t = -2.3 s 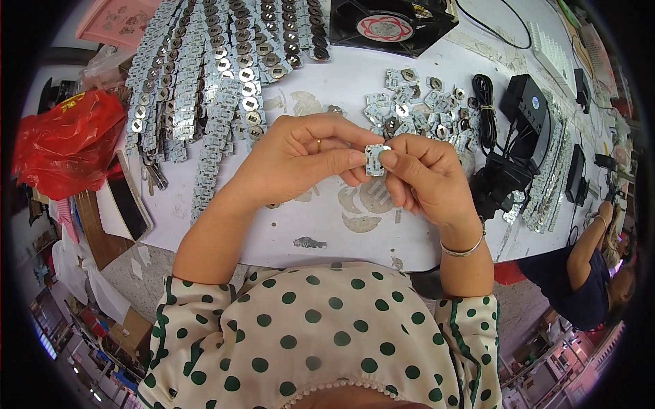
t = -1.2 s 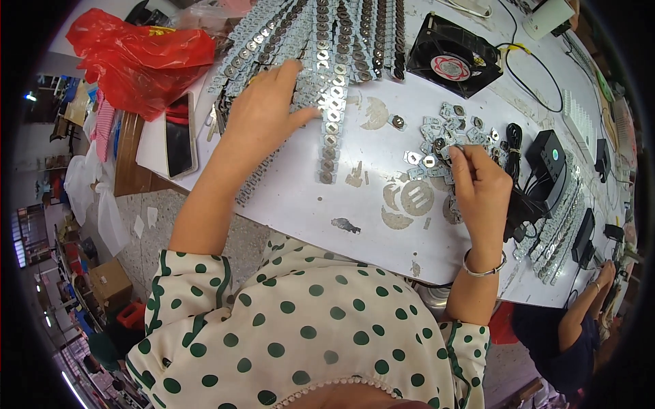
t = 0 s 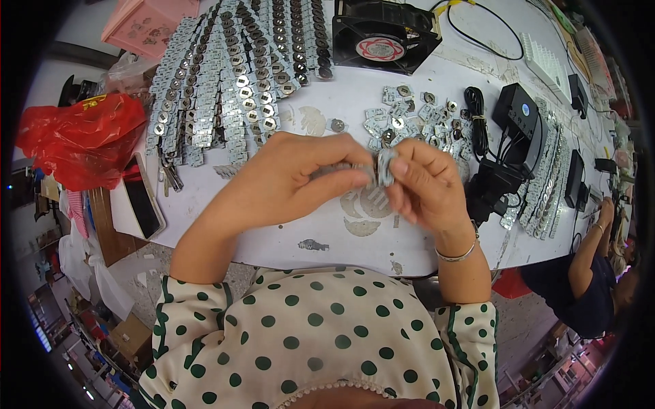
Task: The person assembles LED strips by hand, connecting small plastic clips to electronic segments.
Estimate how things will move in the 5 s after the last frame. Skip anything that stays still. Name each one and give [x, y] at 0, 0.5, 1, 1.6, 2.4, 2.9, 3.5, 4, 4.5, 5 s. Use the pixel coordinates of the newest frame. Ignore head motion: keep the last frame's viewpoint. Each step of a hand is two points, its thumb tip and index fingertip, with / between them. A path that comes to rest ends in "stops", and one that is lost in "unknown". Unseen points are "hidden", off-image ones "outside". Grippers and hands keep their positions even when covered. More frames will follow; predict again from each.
long strip of pale blue circuit boards: [319, 172] [254, 162] [250, 177] [335, 159] [323, 170] [247, 165] [342, 152] [261, 155] [267, 156] [251, 160]
silver coin cell battery: hidden hidden hidden [375, 161] hidden hidden hidden hidden hidden [397, 142]
small pale blue circuit board: [386, 167] [387, 149] [383, 148] hidden hidden hidden hidden hidden hidden hidden
small pale blue circuit board: hidden hidden hidden hidden [373, 175] [381, 149] hidden hidden hidden hidden
small pale blue circuit board: hidden hidden hidden hidden hidden hidden hidden [410, 137] [405, 138] [386, 146]
left hand: [359, 191]/[363, 184] [356, 153]/[364, 139] [347, 158]/[366, 140] [342, 166]/[347, 156] [342, 178]/[342, 176] [350, 157]/[355, 146] [337, 146]/[342, 137] [376, 144]/[383, 132] [380, 147]/[383, 134] [361, 156]/[364, 146]
right hand: [392, 165]/[387, 178] [390, 148]/[392, 164] [394, 142]/[395, 150] [381, 167]/[382, 169] [376, 173]/[377, 179] [384, 148]/[386, 156] [385, 140]/[387, 150] [417, 137]/[413, 151] [410, 135]/[408, 150] [402, 155]/[400, 146]

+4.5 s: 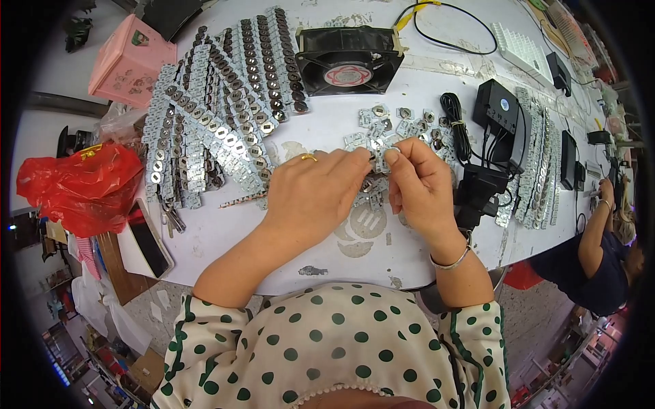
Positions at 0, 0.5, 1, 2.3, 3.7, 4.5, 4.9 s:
long strip of pale blue circuit boards: [254, 197] [240, 203] [316, 193] [326, 176] [253, 193] [305, 178] [316, 168]
silver coin cell battery: hidden [376, 163] hidden [372, 166] [386, 153] hidden hidden
small pale blue circuit board: [383, 158] [366, 169] hidden hidden hidden hidden hidden
left hand: [359, 171]/[361, 158] [344, 182]/[346, 171] [340, 198]/[337, 207] [334, 180]/[335, 171] [344, 176]/[353, 157] [312, 184]/[307, 186] [313, 174]/[308, 178]
right hand: [387, 155]/[388, 168] [382, 174]/[381, 166] [369, 190]/[366, 201] [375, 174]/[374, 172] [386, 163]/[393, 164] [350, 186]/[348, 197] [351, 173]/[345, 181]

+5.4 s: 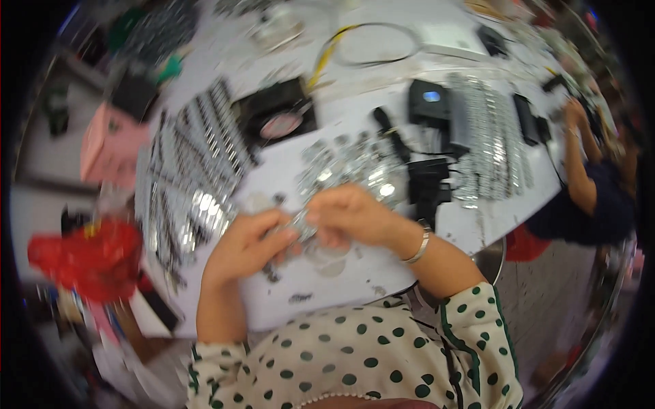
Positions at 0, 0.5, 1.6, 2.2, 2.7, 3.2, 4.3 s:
long strip of pale blue circuit boards: [281, 227] [229, 254] [282, 234] hidden hidden [281, 239] hidden
small pale blue circuit board: hidden hidden [312, 225] [314, 197] hidden hidden hidden
left hand: [294, 232]/[296, 235] [294, 213]/[290, 206] [297, 234]/[300, 240] [294, 213]/[291, 201] [295, 218]/[293, 205] [298, 240]/[302, 245] [291, 218]/[290, 213]
right hand: [310, 214]/[311, 226] [315, 197]/[321, 207] [315, 220]/[320, 230] [314, 198]/[322, 208] [327, 192]/[332, 192] [316, 222]/[321, 232] [325, 196]/[330, 194]

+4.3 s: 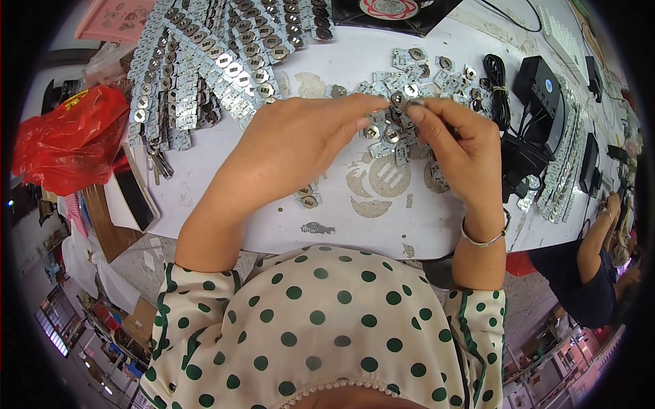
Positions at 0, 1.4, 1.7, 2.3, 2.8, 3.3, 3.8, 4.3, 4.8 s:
long strip of pale blue circuit boards: hidden hidden hidden [335, 128] [337, 126] [333, 124] [382, 141] [388, 112] [331, 115]
silver coin cell battery: [416, 103] hidden hidden [405, 131] [405, 131] [403, 124] [411, 117] [418, 112] [425, 106]
small pale blue circuit board: hidden hidden hidden [384, 134] [386, 135] [384, 137] [409, 140] [406, 111] hidden
left hand: [360, 122]/[358, 114] [372, 125]/[375, 109] [377, 131]/[383, 115] [359, 144]/[357, 127] [356, 147]/[353, 126] [349, 141]/[351, 121] [373, 148]/[373, 125] [372, 122]/[379, 105] [361, 114]/[364, 97]
right hand: [415, 116]/[418, 117] [414, 115]/[414, 131] [416, 110]/[416, 126] [406, 139]/[400, 137] [399, 137]/[394, 156] [402, 138]/[392, 143] [420, 135]/[410, 158] [408, 115]/[411, 134] [419, 116]/[427, 127]

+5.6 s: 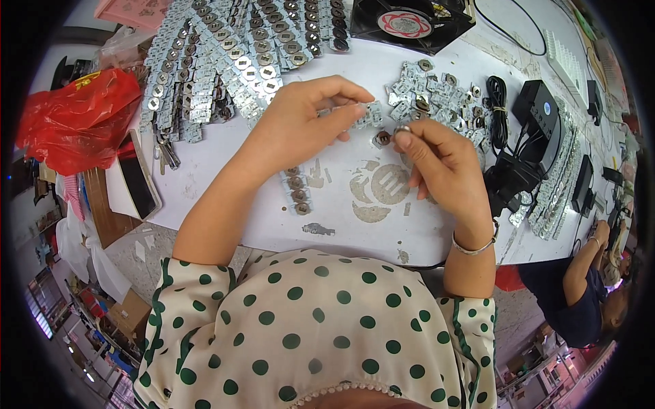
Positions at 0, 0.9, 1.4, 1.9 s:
long strip of pale blue circuit boards: [348, 111] [351, 117] [347, 120] [362, 121]
small pale blue circuit board: [374, 113] [391, 131] [416, 123] [412, 124]
left hand: [364, 115]/[368, 102] [370, 132]/[370, 115] [380, 138]/[383, 118] [381, 130]/[391, 114]
right hand: [399, 143]/[397, 150] [410, 142]/[402, 151] [424, 124]/[421, 147] [421, 123]/[419, 146]

